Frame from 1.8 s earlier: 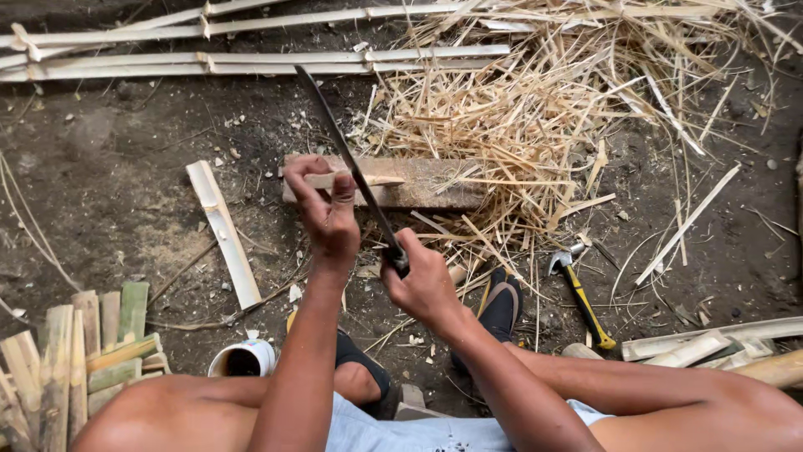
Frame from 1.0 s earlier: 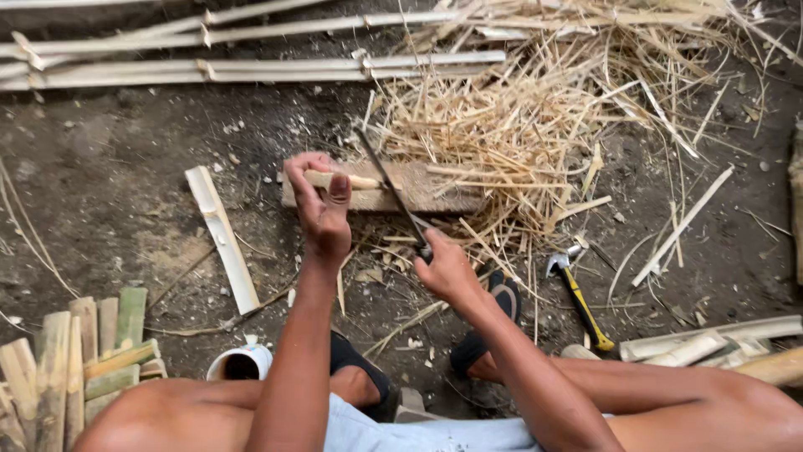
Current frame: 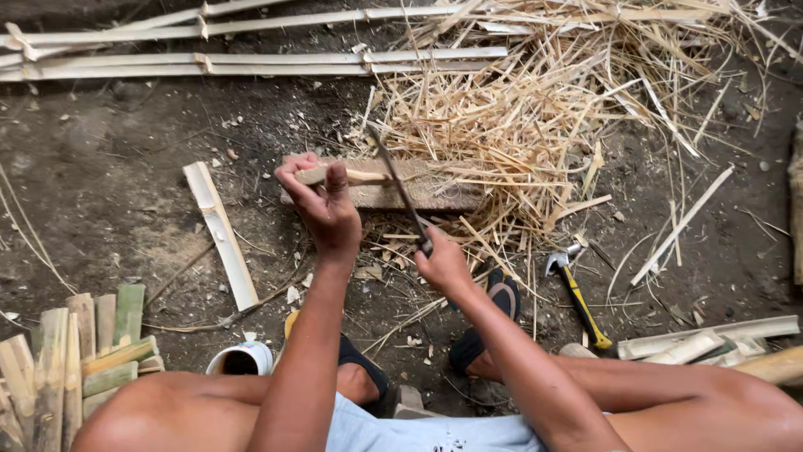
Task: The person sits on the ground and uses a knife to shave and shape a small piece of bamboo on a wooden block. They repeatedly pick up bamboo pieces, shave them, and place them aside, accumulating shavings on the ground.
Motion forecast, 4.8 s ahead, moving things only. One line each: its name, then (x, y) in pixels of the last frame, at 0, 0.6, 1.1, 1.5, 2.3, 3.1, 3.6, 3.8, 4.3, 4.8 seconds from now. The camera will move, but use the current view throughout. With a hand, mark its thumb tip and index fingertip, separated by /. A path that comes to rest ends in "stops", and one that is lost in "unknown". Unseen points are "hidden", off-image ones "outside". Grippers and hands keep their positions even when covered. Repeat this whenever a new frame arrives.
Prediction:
long dark-bladed knife: (400, 191) (368, 204) (208, 294) (190, 307) (340, 218) (358, 197) (298, 184) (315, 184) (326, 184) (309, 197)
green-skinned bamboo piece: (341, 177) (205, 160) outside outside outside stops
pale split bamboo piece: (221, 236) (221, 236) (221, 236) (221, 236) (217, 187) (287, 178) (282, 182) (280, 189) (270, 178) (274, 179)
left hand: (335, 168)/(315, 168) (255, 164)/(245, 164) (93, 327)/(30, 317) (92, 398)/(43, 402) (260, 224)/(235, 224) (278, 131)/(284, 145) (251, 183)/(267, 182) (249, 190)/(266, 186) (237, 170)/(245, 167) (226, 175)/(239, 169)
right hand: (423, 255)/(428, 244) (371, 244)/(380, 243) (259, 321)/(254, 301) (250, 323)/(254, 307) (354, 259)/(364, 257) (369, 256)/(380, 241) (344, 268)/(351, 248) (349, 260)/(359, 239) (351, 249)/(364, 234) (337, 254)/(347, 235)

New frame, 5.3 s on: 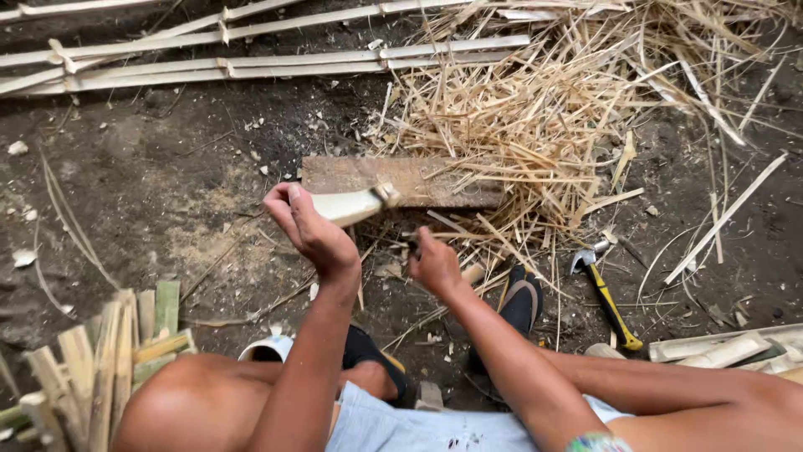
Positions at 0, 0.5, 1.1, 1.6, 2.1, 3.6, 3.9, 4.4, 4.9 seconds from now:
long dark-bladed knife: (386, 203) (370, 216) (375, 201) (377, 203) (371, 190) (359, 178) (349, 201) (342, 211) (419, 214)
pale split bamboo piece: (343, 206) (360, 222) (366, 229) (349, 219) (344, 219) (367, 234) (363, 231) (358, 229) (365, 235)
left hand: (289, 189)/(297, 188) (300, 213)/(312, 216) (321, 225)/(332, 222) (279, 207)/(296, 211) (283, 211)/(297, 215) (372, 253)/(359, 259) (377, 258)/(356, 261) (345, 240)/(338, 252) (341, 247)/(336, 255)
right hand: (416, 254)/(419, 243) (399, 275)/(408, 257) (397, 267)/(408, 244) (398, 254)/(407, 238) (402, 254)/(409, 239) (415, 263)/(419, 251) (408, 273)/(411, 257) (409, 270)/(411, 255) (433, 267)/(439, 247)

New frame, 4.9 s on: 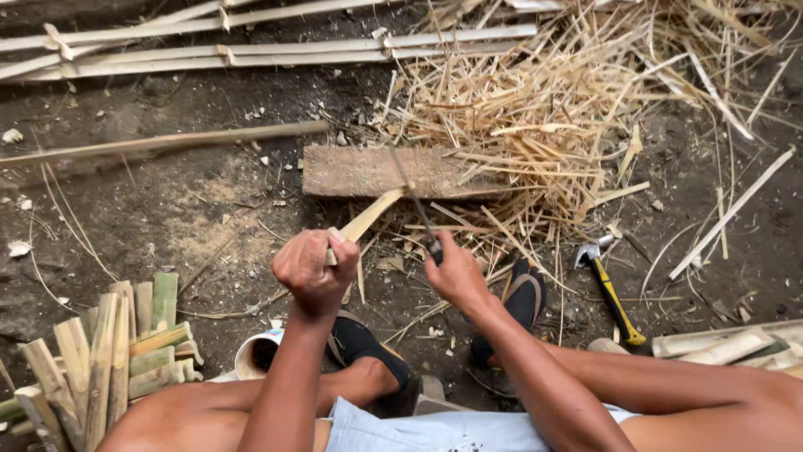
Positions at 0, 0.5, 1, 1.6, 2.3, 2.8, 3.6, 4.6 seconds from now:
long dark-bladed knife: (415, 203) (342, 219) (351, 199) (418, 199) (334, 196) (338, 196) (377, 187) (383, 199)
pale split bamboo piece: (360, 223) (358, 215) (357, 217) (347, 222) (347, 204) (350, 199) (341, 192) (368, 186)
left hand: (334, 235)/(329, 244) (320, 227)/(317, 239) (319, 231)/(318, 238) (308, 230)/(309, 237) (306, 200)/(307, 222) (306, 198)/(308, 222) (291, 178)/(298, 201) (347, 183)/(333, 174)
right hand: (428, 258)/(435, 237) (397, 281)/(398, 253) (412, 257)/(411, 240) (430, 244)/(436, 225) (390, 268)/(390, 247) (397, 266)/(400, 250) (398, 252)/(404, 237) (394, 263)/(403, 242)

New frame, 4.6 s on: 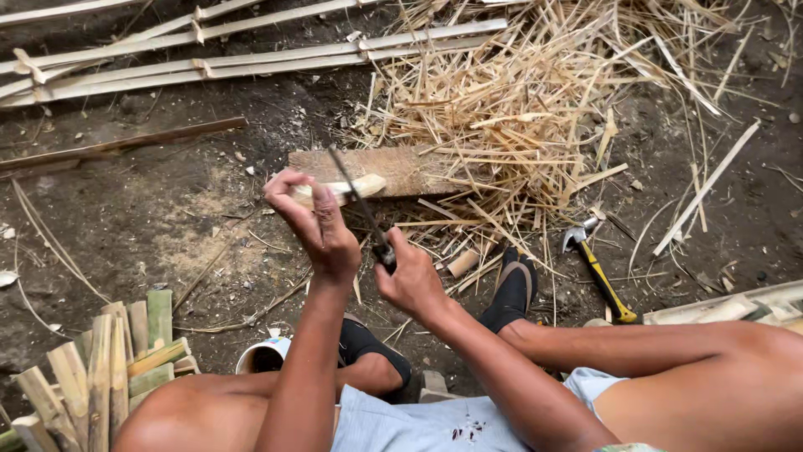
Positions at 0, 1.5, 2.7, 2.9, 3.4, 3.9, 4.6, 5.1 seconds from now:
long dark-bladed knife: (360, 203) (403, 202) (356, 166) (343, 181) (336, 192) (354, 193) (371, 194) (408, 206)
pale split bamboo piece: (339, 190) (329, 183) (296, 180) (281, 189) (287, 182) (299, 184) (306, 181) (314, 175)
left hand: (318, 188)/(305, 181) (311, 176)/(294, 170) (290, 187)/(277, 187) (290, 184)/(276, 186) (258, 181)/(252, 185) (274, 177)/(267, 180) (294, 177)/(286, 179) (278, 163)/(282, 167)
right hand: (376, 263)/(383, 242) (421, 252)/(428, 231) (384, 243)/(391, 225) (389, 262)/(395, 243) (391, 254)/(391, 233) (393, 251)/(396, 233) (406, 258)/(411, 243) (425, 262)/(432, 249)

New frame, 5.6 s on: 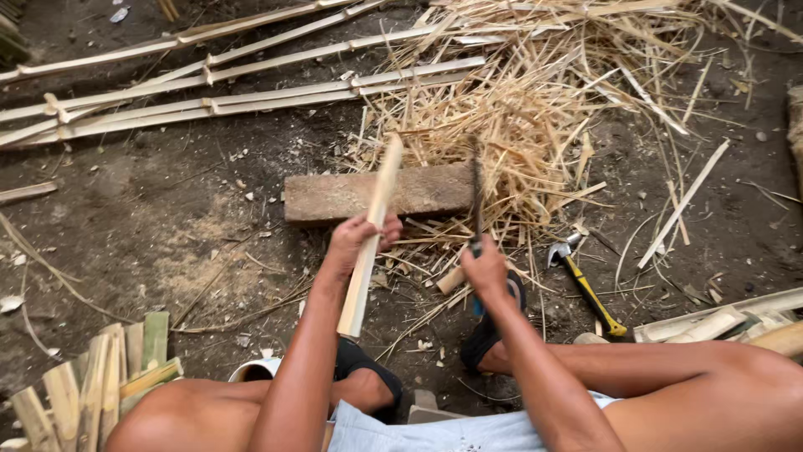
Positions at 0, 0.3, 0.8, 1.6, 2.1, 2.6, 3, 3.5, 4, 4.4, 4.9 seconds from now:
long dark-bladed knife: (477, 207) (422, 229) (381, 217) (361, 200) (323, 201) (377, 202) (395, 208) (414, 223) (337, 197) (359, 212) (388, 209)
pale split bamboo piece: (370, 236) (327, 171) (338, 188) (322, 182) (306, 206) (304, 205) (309, 210) (323, 210) (337, 219) (335, 229) (328, 225)
left hand: (375, 222)/(386, 211) (353, 168)/(353, 158) (286, 163)/(302, 173) (274, 170)/(289, 172) (264, 198)/(281, 209) (247, 198)/(266, 207) (252, 203)/(268, 211) (286, 209)/(299, 218) (309, 239)/(314, 244) (304, 238)/(308, 242) (296, 235)/(302, 241)
right hand: (467, 250)/(474, 243) (426, 279)/(438, 267) (394, 260)/(397, 227) (394, 259)/(392, 226) (374, 264)/(366, 225) (396, 251)/(393, 219) (412, 251)/(411, 226) (434, 269)/(442, 249) (383, 273)/(386, 256) (396, 275)/(402, 252) (419, 267)/(419, 254)

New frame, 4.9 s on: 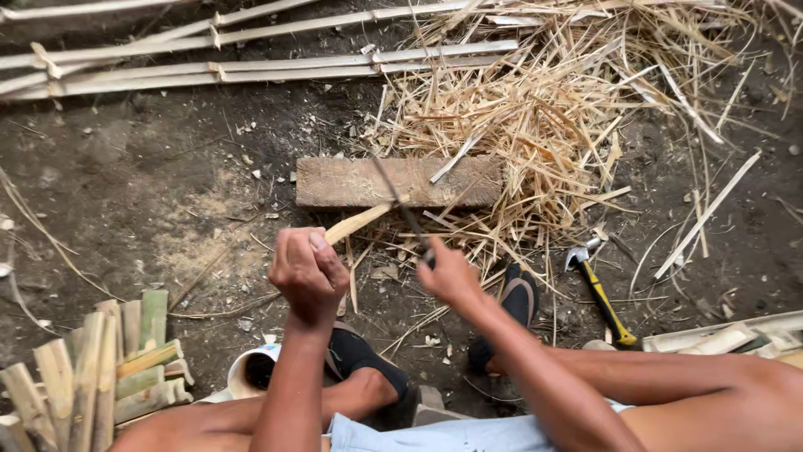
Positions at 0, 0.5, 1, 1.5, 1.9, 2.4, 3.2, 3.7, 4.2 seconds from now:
long dark-bladed knife: (401, 205) (415, 211) (415, 201) (427, 211) (380, 187) (382, 212) (353, 183) (341, 181) (367, 227)
pale split bamboo piece: (348, 226) (343, 221) (350, 207) (370, 203) (365, 188) (361, 190) (348, 186) (346, 187) (337, 194)
left hand: (314, 235)/(319, 241) (293, 219)/(299, 230) (298, 191)/(306, 205) (343, 183)/(344, 197) (356, 181)/(341, 177) (330, 181)/(320, 178) (328, 180)/(312, 178) (320, 182)/(303, 177) (298, 189)/(293, 190)
right hand: (429, 268)/(430, 255) (432, 264)/(435, 244) (430, 255)/(438, 248) (447, 263)/(454, 246) (413, 274)/(417, 256) (406, 261)/(410, 245) (392, 266)/(393, 255) (393, 266)/(396, 246) (389, 273)/(392, 254)

